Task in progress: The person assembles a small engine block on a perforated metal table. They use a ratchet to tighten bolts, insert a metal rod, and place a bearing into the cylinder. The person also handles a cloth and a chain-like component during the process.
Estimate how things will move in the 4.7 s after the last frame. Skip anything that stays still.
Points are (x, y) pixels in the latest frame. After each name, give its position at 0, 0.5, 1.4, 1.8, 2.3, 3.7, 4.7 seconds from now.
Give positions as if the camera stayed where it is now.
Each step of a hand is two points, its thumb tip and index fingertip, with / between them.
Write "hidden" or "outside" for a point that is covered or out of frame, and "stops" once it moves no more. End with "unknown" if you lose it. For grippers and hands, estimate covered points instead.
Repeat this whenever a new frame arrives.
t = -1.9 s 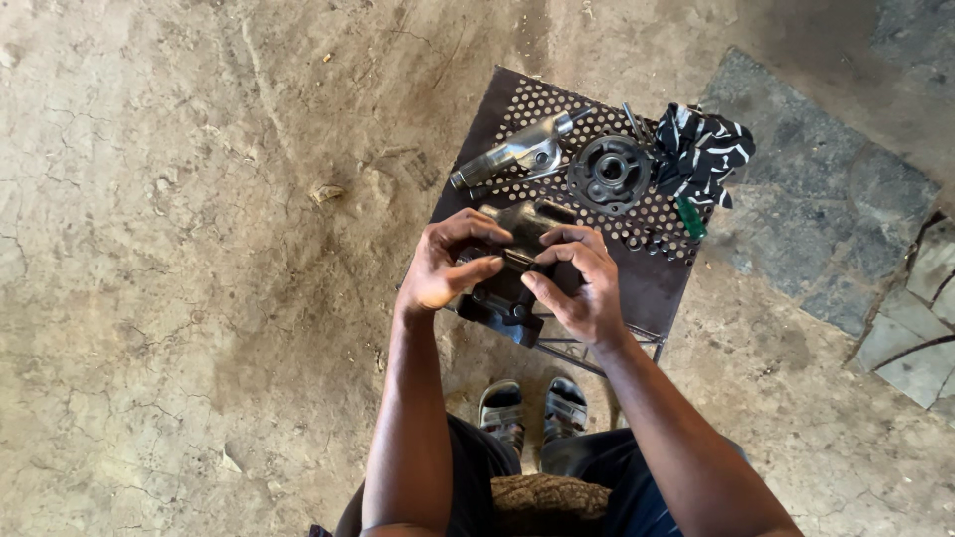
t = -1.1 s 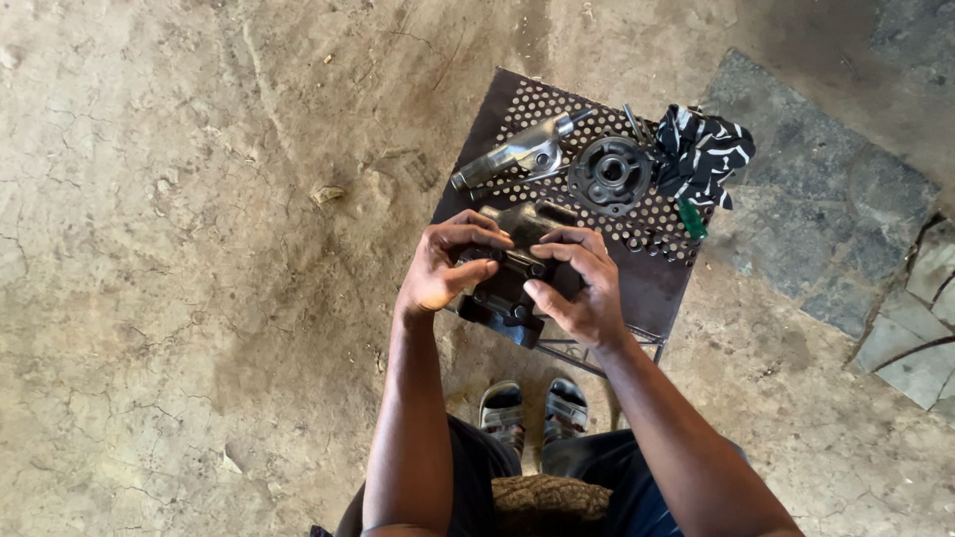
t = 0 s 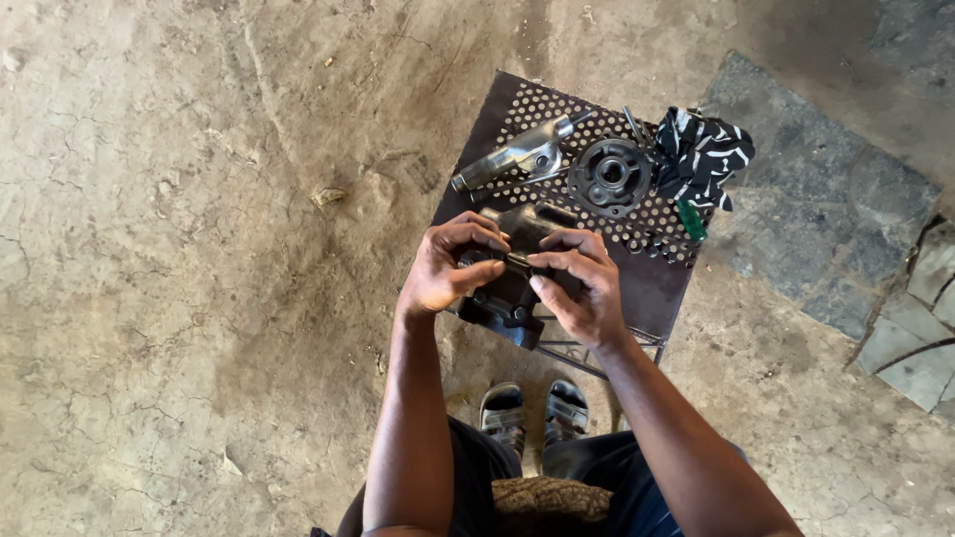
dark metal engine block: (516, 273) (516, 273) (516, 273) (516, 273) (516, 273) (516, 273) (506, 249)
small dark bolt: (537, 272) (537, 269) (543, 259) (535, 269) (532, 277) (614, 228) hidden
small dark bolt: (497, 255) (498, 254) (496, 246) (512, 255) (523, 272) hidden hidden
small dark hex bolt: (519, 313) (519, 313) (519, 313) (519, 313) (519, 313) (519, 313) (513, 284)
small dark hex bolt: (479, 298) (479, 298) (479, 298) (479, 298) (479, 298) (479, 298) (479, 257)
left hand: (501, 270)/(501, 250) (503, 269)/(506, 246) (507, 256)/(493, 243) (515, 269)/(512, 244) (518, 282)/(514, 239) (472, 232)/(468, 200) (482, 266)/(485, 250)
right hand: (531, 282)/(534, 260) (532, 281)/(541, 261) (540, 267)/(539, 247) (530, 278)/(528, 248) (535, 283)/(533, 267) (608, 238)/(613, 222) (509, 286)/(523, 273)

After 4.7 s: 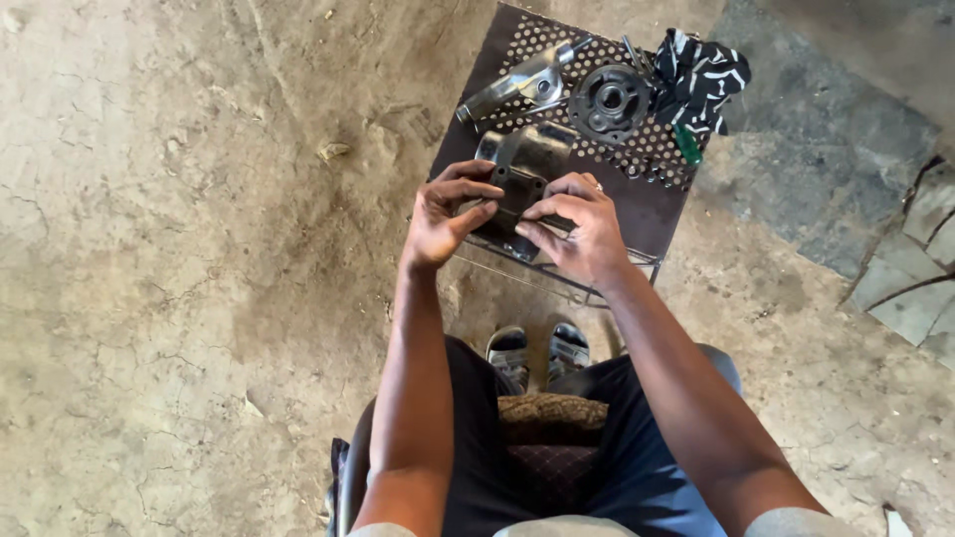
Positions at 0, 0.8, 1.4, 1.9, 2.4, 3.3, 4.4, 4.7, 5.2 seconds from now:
left hand: (492, 212)/(495, 196) (501, 220)/(483, 213) (488, 227)/(495, 212) (494, 228)/(490, 207) (497, 226)/(483, 213) (492, 230)/(486, 208) (496, 228)/(487, 212) (489, 229)/(492, 208) (498, 227)/(490, 204)
right hand: (519, 229)/(533, 215) (520, 237)/(522, 223) (523, 242)/(524, 228) stops

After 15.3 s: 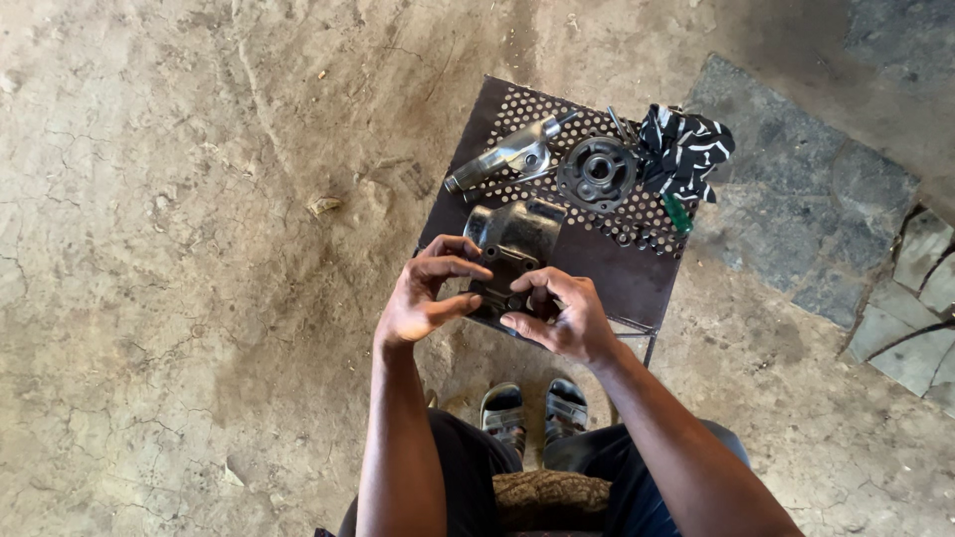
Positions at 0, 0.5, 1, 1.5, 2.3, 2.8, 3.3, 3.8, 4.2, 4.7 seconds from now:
small dark hex bolt: (515, 303) (514, 303) (539, 279) (514, 305) (598, 222) (592, 227) (590, 227) (589, 227) (590, 226) hidden
small dark hex bolt: (476, 286) (477, 285) (466, 260) (497, 301) hidden hidden hidden hidden hidden hidden
left hand: (482, 307)/(484, 276) (490, 300)/(475, 278) (477, 275)/(467, 244) (511, 318)/(502, 236) (533, 319)/(519, 243) stops
right hand: (507, 319)/(516, 288) (510, 314)/(510, 295) (534, 290)/(534, 271) (515, 314)/(507, 292) (596, 230)/(604, 215) (588, 235)/(593, 216) (582, 233)/(596, 218) (585, 235)/(591, 223) (586, 234)/(590, 224) (610, 211)/(624, 201)

